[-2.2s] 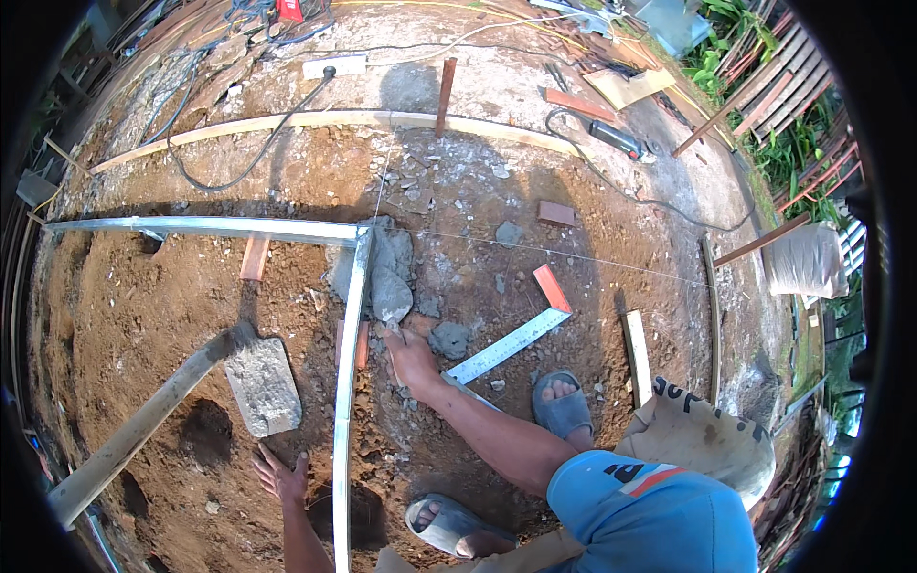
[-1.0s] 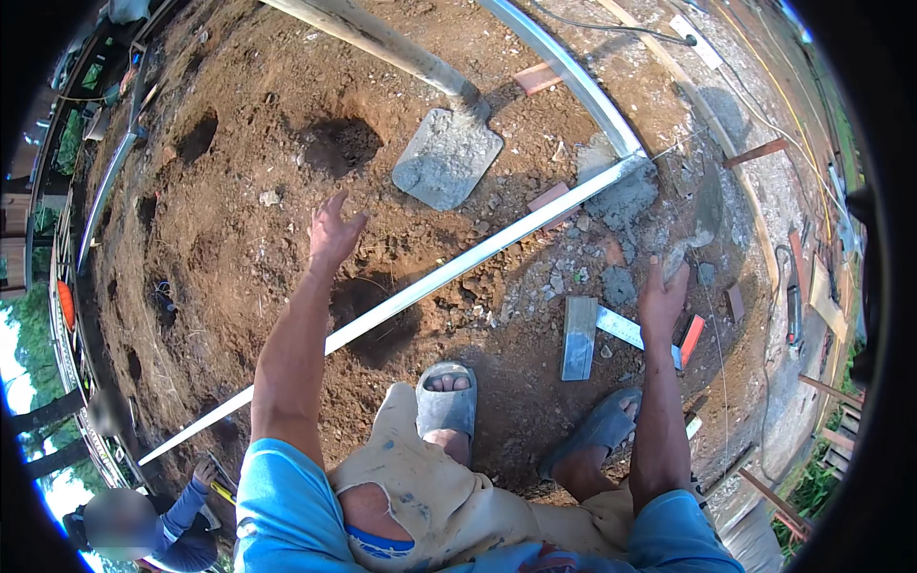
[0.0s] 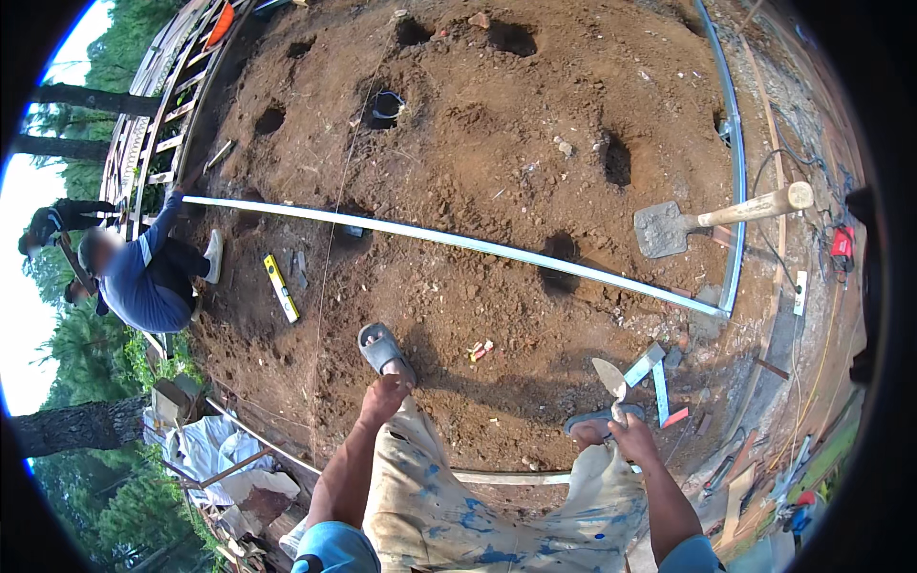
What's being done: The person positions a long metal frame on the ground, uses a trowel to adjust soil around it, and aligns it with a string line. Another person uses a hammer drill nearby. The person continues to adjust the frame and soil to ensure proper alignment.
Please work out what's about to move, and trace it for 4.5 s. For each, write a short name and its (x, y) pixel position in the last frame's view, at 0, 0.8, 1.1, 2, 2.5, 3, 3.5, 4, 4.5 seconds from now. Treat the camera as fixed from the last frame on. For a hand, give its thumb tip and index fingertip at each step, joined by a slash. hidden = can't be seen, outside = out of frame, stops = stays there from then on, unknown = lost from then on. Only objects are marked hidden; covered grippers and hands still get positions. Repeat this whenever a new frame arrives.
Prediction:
pointed masonry trowel with wooden handle: (615, 387) (355, 303) stops
left hand: (412, 385)/(401, 378) (357, 312)/(356, 306) (358, 269)/(357, 264) (360, 273)/(358, 268) (359, 275)/(358, 271) (334, 271)/(333, 267) (352, 273)/(352, 268) (357, 275)/(356, 270) (344, 267)/(344, 262)
right hand: (611, 425)/(622, 420) (380, 321)/(391, 314) (372, 245)/(379, 231) (379, 247)/(387, 238) (384, 254)/(387, 253) (332, 251)/(343, 251) (362, 238)/(373, 240) (360, 242)/(372, 245) (345, 243)/(347, 247)

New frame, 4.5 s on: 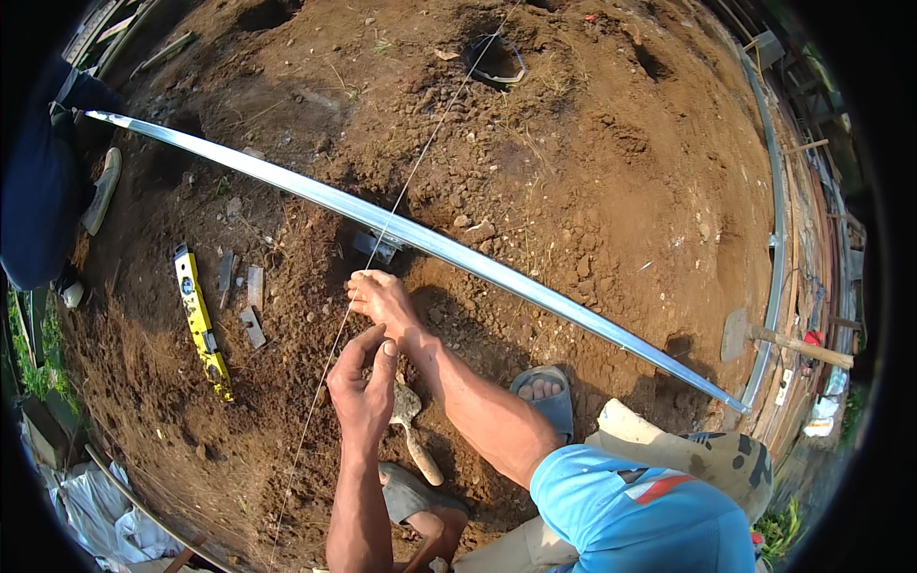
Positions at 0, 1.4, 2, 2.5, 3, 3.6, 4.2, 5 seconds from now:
pointed masonry trowel with wooden handle: (408, 423) (408, 423) (410, 432) (425, 317) (375, 294) (378, 289) (414, 291) (426, 280)
left hand: (391, 345)/(383, 328) (411, 317)/(410, 303) (381, 390)/(378, 376) (284, 289)/(256, 262) (325, 292)/(268, 263) (327, 293)/(267, 264) unknown
right hand: (358, 269)/(350, 275) (424, 349)/(423, 339) (409, 450)/(435, 437) (450, 351)/(455, 319) (385, 323)/(394, 316) (393, 307)/(399, 309) (435, 319)/(439, 321) (462, 316)/(461, 298)

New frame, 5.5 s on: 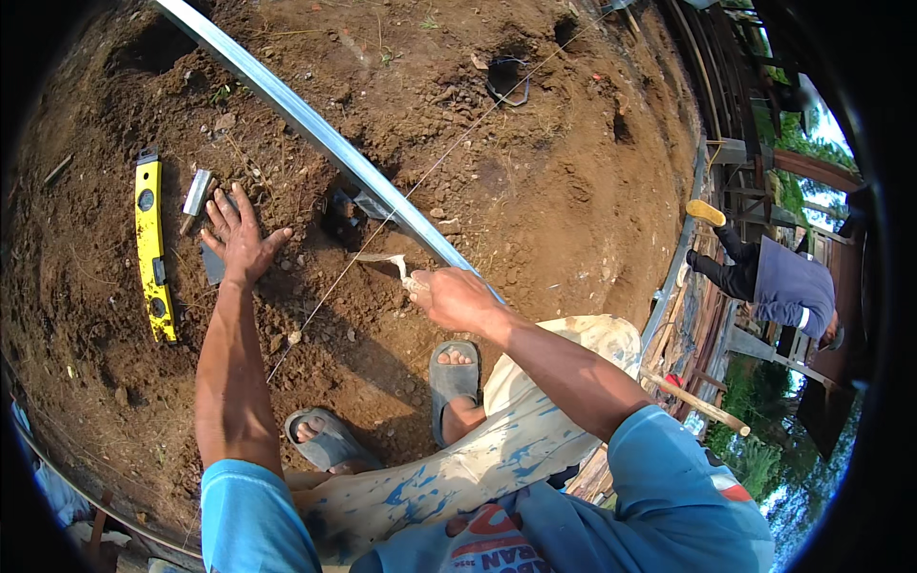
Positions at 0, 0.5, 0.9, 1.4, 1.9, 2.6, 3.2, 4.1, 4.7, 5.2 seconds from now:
pointed masonry trowel with wooden handle: (398, 265) (400, 355) (409, 345) stops
right hand: (422, 300)/(418, 279) (421, 379)/(410, 359) (377, 317)/(382, 287) (372, 246)/(376, 219) (365, 230)/(370, 213) (368, 248)/(364, 233) (329, 238)/(337, 229) (326, 238)/(326, 219) (332, 249)/(339, 248) (331, 247)/(334, 243)

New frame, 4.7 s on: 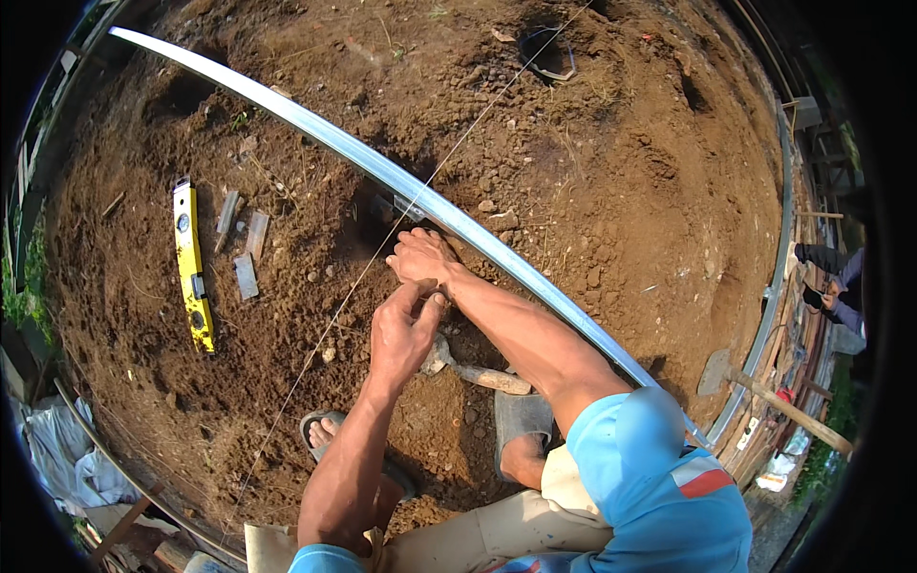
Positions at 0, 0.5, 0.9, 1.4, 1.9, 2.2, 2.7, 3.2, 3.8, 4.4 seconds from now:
pointed masonry trowel with wooden handle: (457, 368) (457, 368) (457, 368) (444, 360) (518, 372) (570, 212) (466, 184) (458, 181) (576, 255) (582, 270)
small galvanized metal offcut: hidden hidden hidden hidden hidden hidden (392, 229) (462, 341) (403, 392) (403, 392)
left hand: (438, 298)/(432, 286) (441, 307)/(437, 293) (441, 308)/(436, 294) (403, 280)/(394, 266) (381, 226)/(361, 226) (377, 224)/(377, 223) (396, 235)/(397, 233) (459, 353)/(453, 342) (395, 240)/(403, 209) (392, 246)/(380, 220)
right hand: (386, 263)/(398, 262) (384, 261)/(392, 258) (406, 269)/(409, 265) (440, 425)/(435, 398) (555, 404)/(550, 375) (612, 307)/(613, 268) (508, 223)/(505, 197) (502, 203)/(490, 179) (626, 300)/(625, 279) (634, 328)/(634, 308)

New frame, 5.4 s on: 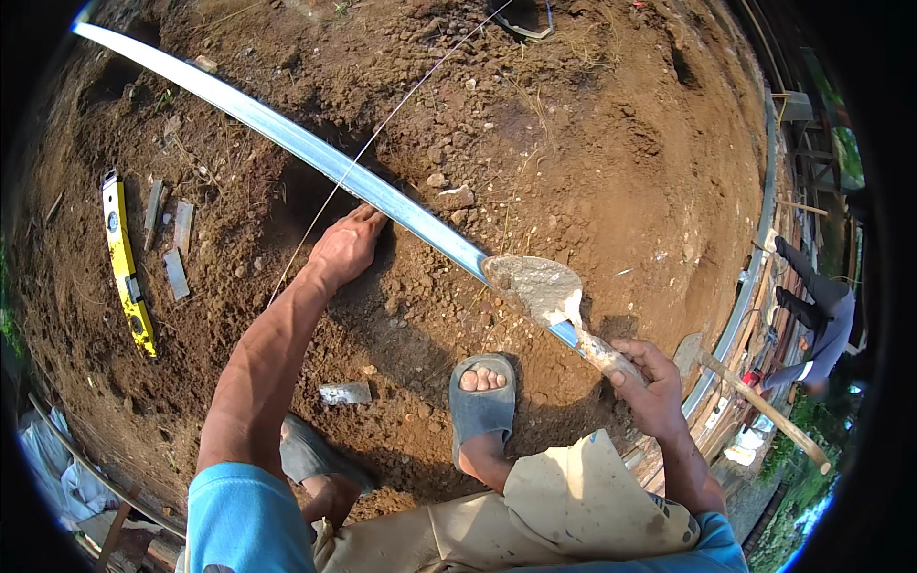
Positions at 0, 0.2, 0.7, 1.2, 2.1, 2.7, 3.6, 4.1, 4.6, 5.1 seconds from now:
pointed masonry trowel with wooden handle: (562, 307) (557, 321) (548, 328) (548, 336) (549, 331) (575, 299) (321, 213) (298, 199) (313, 202) (306, 211)
left hand: (369, 231)/(384, 204) (402, 202)/(383, 163) (369, 222)/(371, 204) (353, 221)/(334, 188) (374, 259)/(370, 251) (303, 415)/(303, 389) (153, 208)/(129, 182) (148, 201)/(127, 177) (95, 275)/(74, 256) (102, 278)/(81, 254)
right hand: (609, 378)/(612, 351) (605, 390)/(606, 365) (596, 395)/(593, 370) (596, 393)/(591, 371) (591, 385)/(586, 363) (613, 374)/(615, 343) (382, 279)/(358, 232) (328, 231)/(337, 220) (365, 242)/(353, 220) (353, 230)/(353, 222)

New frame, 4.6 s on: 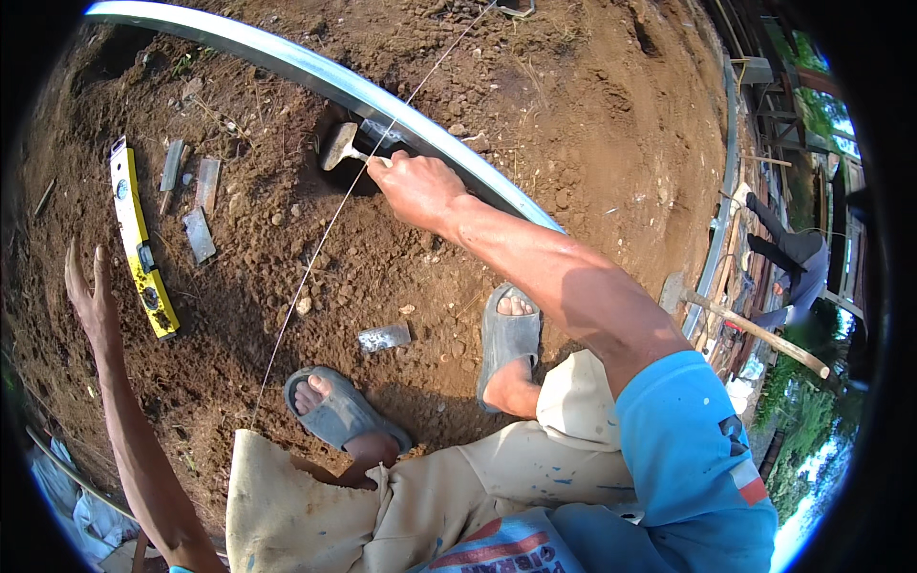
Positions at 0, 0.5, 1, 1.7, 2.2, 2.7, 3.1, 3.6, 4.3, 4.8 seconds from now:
pointed masonry trowel with wooden handle: (350, 149) (347, 158) (338, 160) (385, 184) (331, 157) (336, 128) (330, 159) (389, 240) (477, 288) (477, 288)
left hand: (100, 251)/(73, 237) (113, 247)/(83, 230) (114, 250)/(85, 232) (141, 246)/(105, 229) (143, 244)/(109, 236) (145, 213)/(119, 201) (118, 225)/(92, 206) (185, 210)/(173, 179) (312, 171)/(320, 144) (341, 103)/(357, 117)
right hand: (398, 185)/(382, 168) (387, 174)/(384, 169) (378, 178)/(379, 177) (437, 211)/(420, 193) (379, 213)/(385, 173) (366, 173)/(363, 156) (369, 188)/(372, 175) (431, 276)/(427, 243) (409, 201)/(402, 174) (377, 134)/(383, 119)

